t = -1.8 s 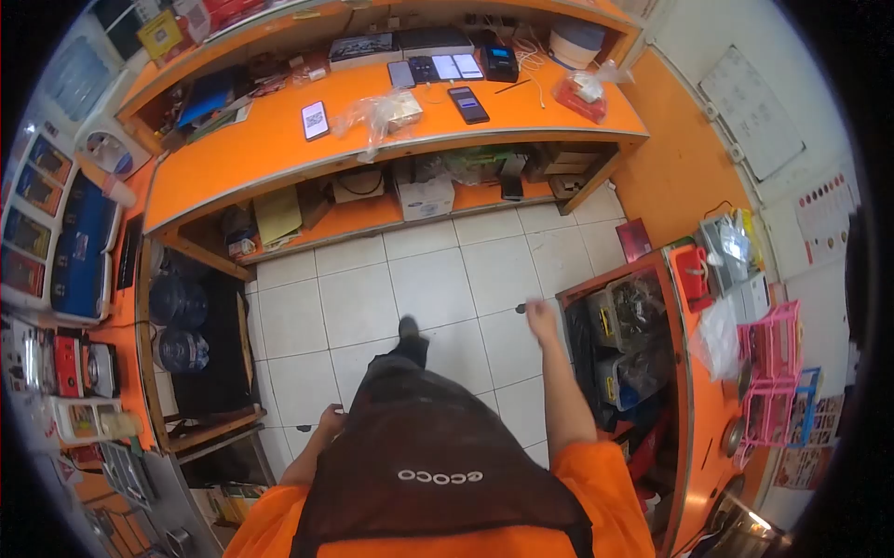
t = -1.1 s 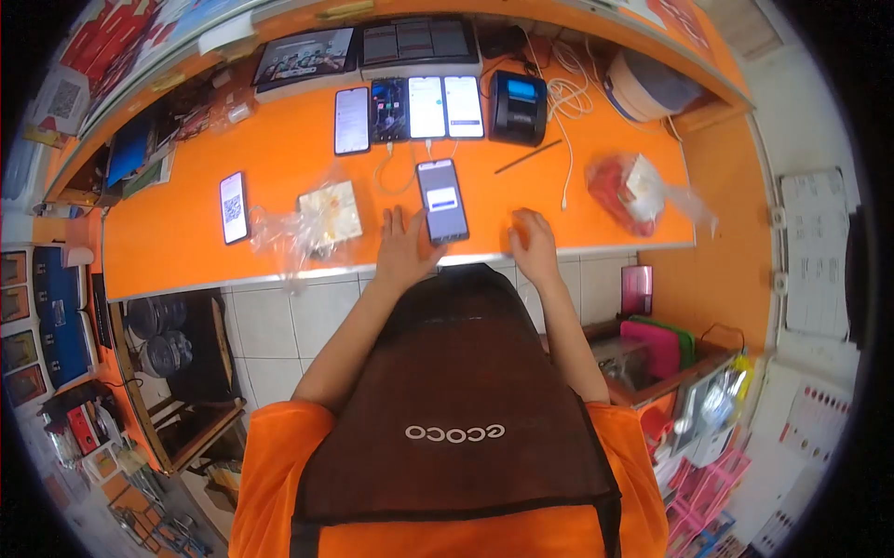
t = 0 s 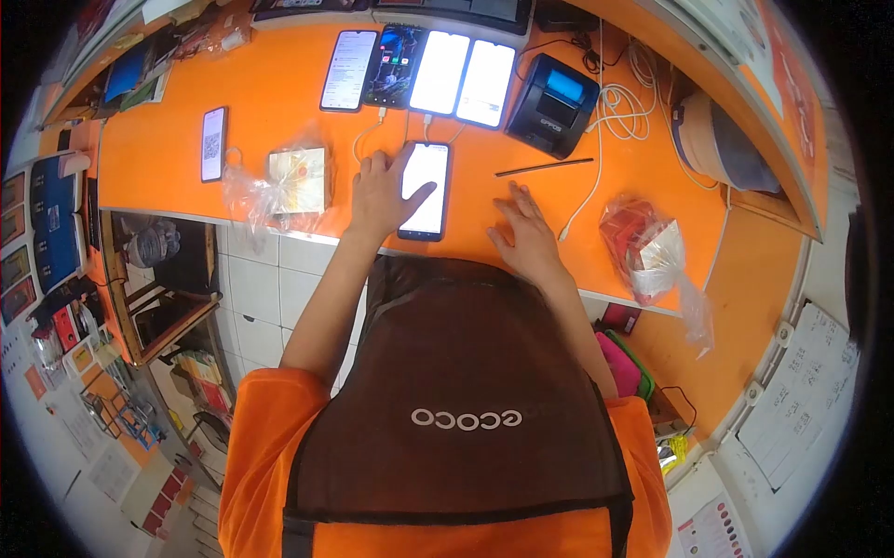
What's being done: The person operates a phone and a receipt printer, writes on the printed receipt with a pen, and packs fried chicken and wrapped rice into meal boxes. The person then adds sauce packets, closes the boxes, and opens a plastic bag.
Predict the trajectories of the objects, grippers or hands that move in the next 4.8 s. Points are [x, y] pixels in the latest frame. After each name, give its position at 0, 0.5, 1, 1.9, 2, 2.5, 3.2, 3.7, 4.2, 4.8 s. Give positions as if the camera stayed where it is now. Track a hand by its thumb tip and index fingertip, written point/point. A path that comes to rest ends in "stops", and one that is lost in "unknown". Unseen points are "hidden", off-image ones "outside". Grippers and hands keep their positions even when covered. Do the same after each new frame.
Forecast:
long printed receipt: hidden hidden hidden [563, 86] [563, 86] [565, 92] [555, 111] [550, 116] stops
left hand: [429, 186]/[409, 148] [399, 219]/[391, 191] [419, 225]/[415, 189] [380, 217]/[383, 184] [378, 216]/[382, 183] [387, 219]/[390, 187] [391, 223]/[388, 194] [383, 231]/[378, 203] [390, 231]/[382, 200] [399, 243]/[404, 215]
right hand: [493, 230]/[500, 202] [492, 231]/[498, 203] [494, 230]/[500, 203] [495, 231]/[501, 204] [495, 231]/[501, 204] [577, 101]/[583, 86] [555, 129]/[558, 122] [548, 141]/[549, 137] [544, 152]/[545, 147] [545, 153]/[547, 148]

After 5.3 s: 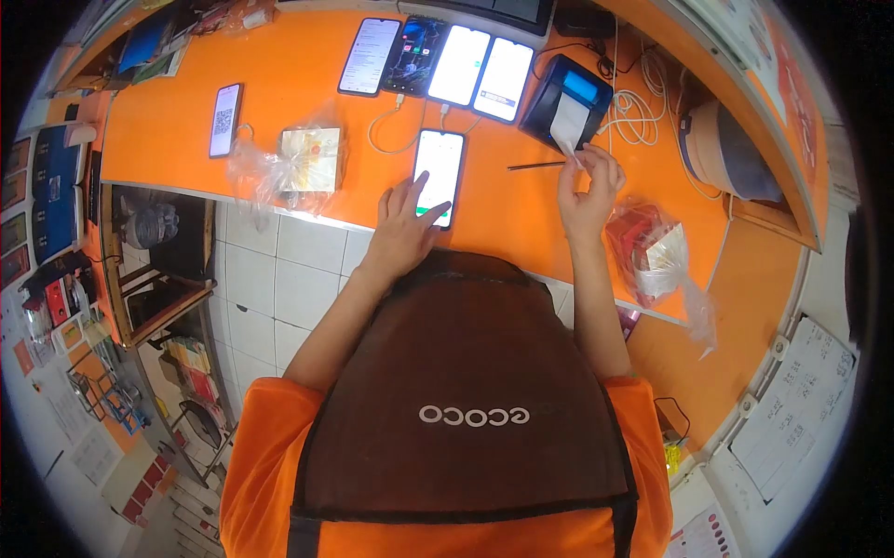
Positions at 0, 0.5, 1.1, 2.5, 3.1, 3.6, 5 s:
long printed receipt: [568, 126] [569, 133] [575, 170] [565, 174] [573, 150] [581, 143] [511, 183]
left hand: [434, 228]/[447, 204] [433, 229]/[447, 202] [433, 224]/[447, 197] [483, 200]/[495, 163] [548, 189]/[558, 174] [542, 118]/[579, 85] [518, 111]/[547, 124]
right hand: [570, 161]/[577, 154] [572, 173]/[583, 166] [573, 190]/[583, 183] [573, 212]/[584, 199] [566, 182]/[582, 144] [581, 180]/[580, 159] [515, 228]/[501, 226]

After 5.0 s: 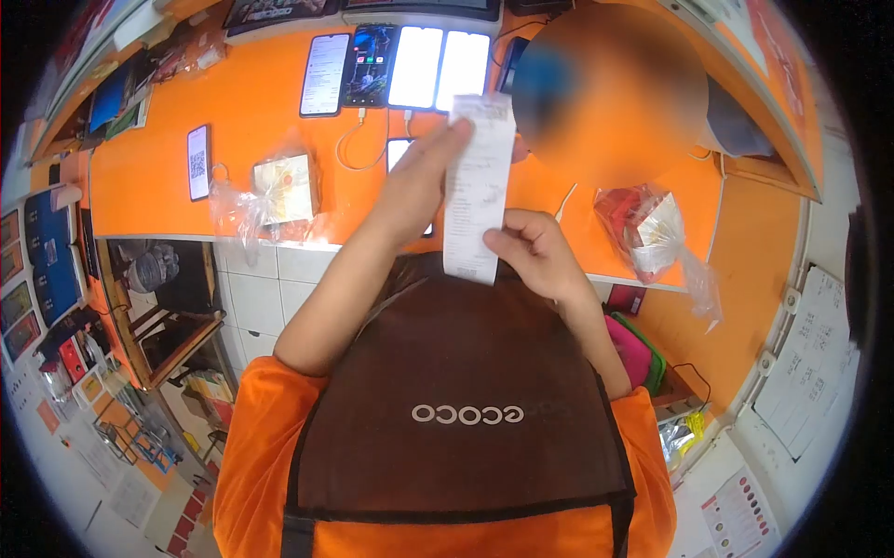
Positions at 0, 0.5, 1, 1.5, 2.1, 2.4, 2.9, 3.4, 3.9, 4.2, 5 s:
long printed receipt: [476, 188] [474, 213] [466, 214] [465, 193] [422, 185] [308, 159] [340, 171] [398, 158] [416, 150] stops
short printed receipt: hidden hidden hidden [532, 75] [532, 75] [537, 72] [544, 69] [548, 80] [553, 66] [553, 72] [561, 67]
left hand: [464, 117]/[503, 121] [432, 129]/[488, 114] [424, 150]/[481, 121] [414, 111]/[464, 93] [389, 121]/[408, 82] [272, 119]/[287, 87] [306, 130]/[322, 110] [350, 120]/[383, 98] [361, 109]/[399, 87] [356, 108]/[392, 87] [352, 106]/[391, 87]
right hand: [487, 234]/[473, 234] [499, 277]/[509, 290] [488, 280]/[497, 292] [501, 250]/[498, 257] [464, 230]/[464, 223] [474, 206]/[473, 204] [554, 85]/[572, 60] [545, 92]/[563, 85] [551, 81]/[562, 70] [548, 84]/[552, 75] [562, 74]/[566, 63]

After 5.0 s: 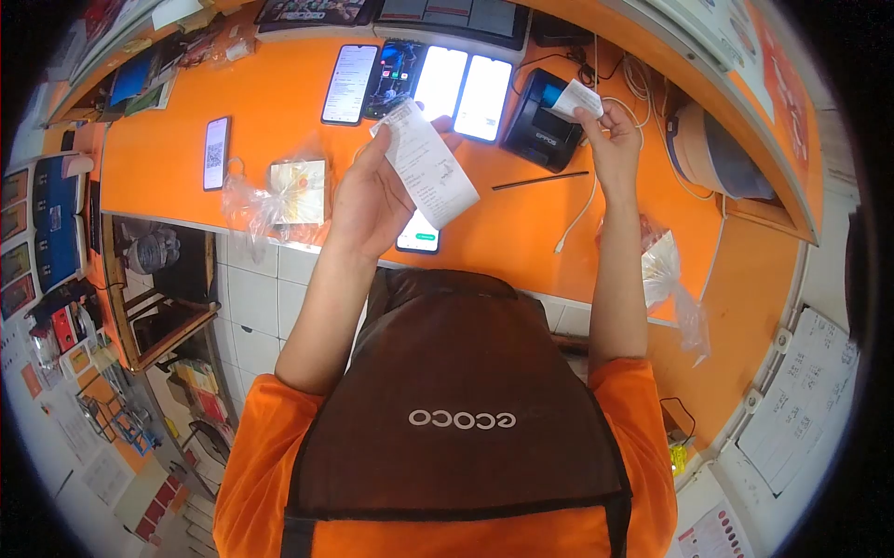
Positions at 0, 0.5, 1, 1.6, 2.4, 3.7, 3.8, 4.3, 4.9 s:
long printed receipt: [432, 170] hidden hidden [515, 118] [492, 78] [498, 224] stops
short printed receipt: [577, 102] [566, 133] [640, 75] [628, 29] [560, 0] stops
thin dark pen: [539, 180] [539, 180] [539, 180] [539, 180] [539, 180] [539, 180] [539, 180] [548, 187] [567, 186]
left hand: [379, 123]/[417, 108] [532, 180]/[548, 157] [541, 175]/[551, 158] [508, 83]/[524, 75] [468, 21]/[503, 26] [490, 222]/[493, 182] [482, 227]/[482, 189] [481, 226]/[478, 174] [481, 227]/[481, 185]
right hand: [577, 110]/[582, 100] [584, 162]/[581, 152] [659, 67]/[647, 58] [658, 6]/[667, 16] outside [496, 239]/[497, 239] [504, 226]/[507, 226] [563, 191]/[563, 188] [497, 247]/[502, 244]

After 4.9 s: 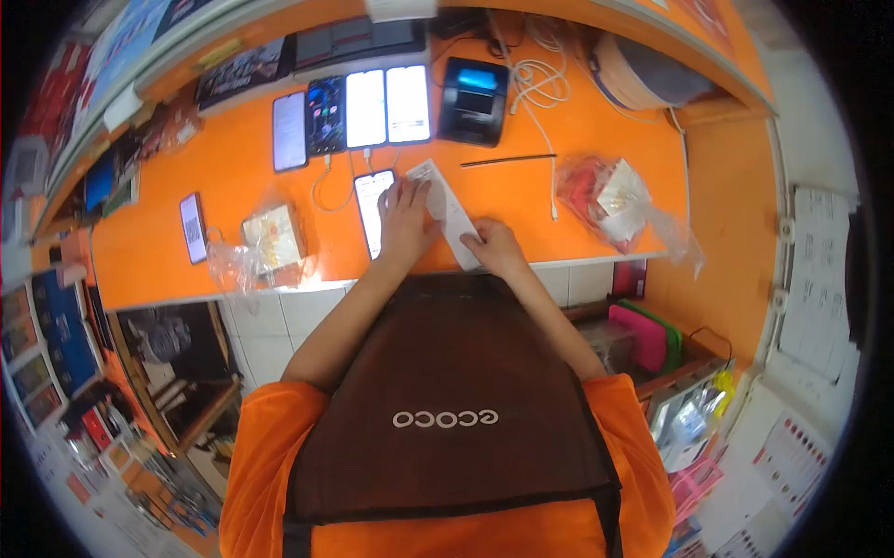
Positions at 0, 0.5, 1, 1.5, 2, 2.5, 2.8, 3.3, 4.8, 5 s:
long printed receipt: [450, 215] [505, 330] [539, 474] [558, 533] [581, 518] stops
left hand: [440, 221]/[427, 183] [512, 305]/[507, 301] [537, 480]/[534, 473] [565, 539]/[564, 534] [580, 517]/[593, 515] stops
right hand: [462, 235]/[468, 231] [512, 363]/[502, 364] [504, 499]/[498, 497] [540, 537]/[538, 530] [570, 527]/[566, 526] [580, 526]/[580, 526] [585, 521]/[587, 521] stops

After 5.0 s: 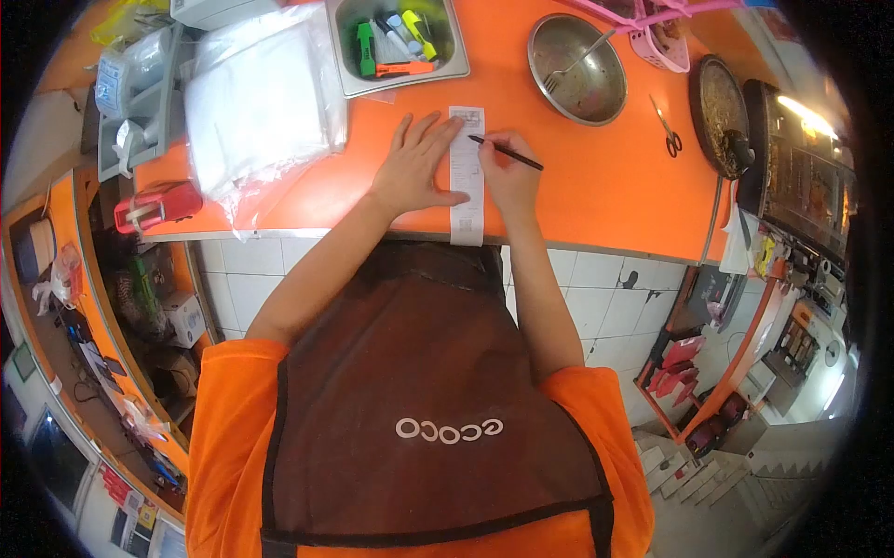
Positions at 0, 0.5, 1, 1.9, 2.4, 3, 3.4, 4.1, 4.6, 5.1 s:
black pen: [507, 152] [495, 152] [499, 149] [537, 171] stops
left hand: [462, 197]/[458, 121] [461, 197]/[457, 121] [463, 196]/[457, 121] [462, 196]/[458, 122] [464, 197]/[460, 123] [451, 163]/[457, 129] [424, 206]/[426, 181] [424, 199]/[426, 180] [429, 206]/[434, 186] [428, 206]/[434, 186]
right hand: [484, 144]/[487, 142] [475, 147]/[477, 144] [479, 144]/[481, 142] [530, 163]/[530, 150] [491, 230]/[495, 216] [478, 248]/[477, 227] stops

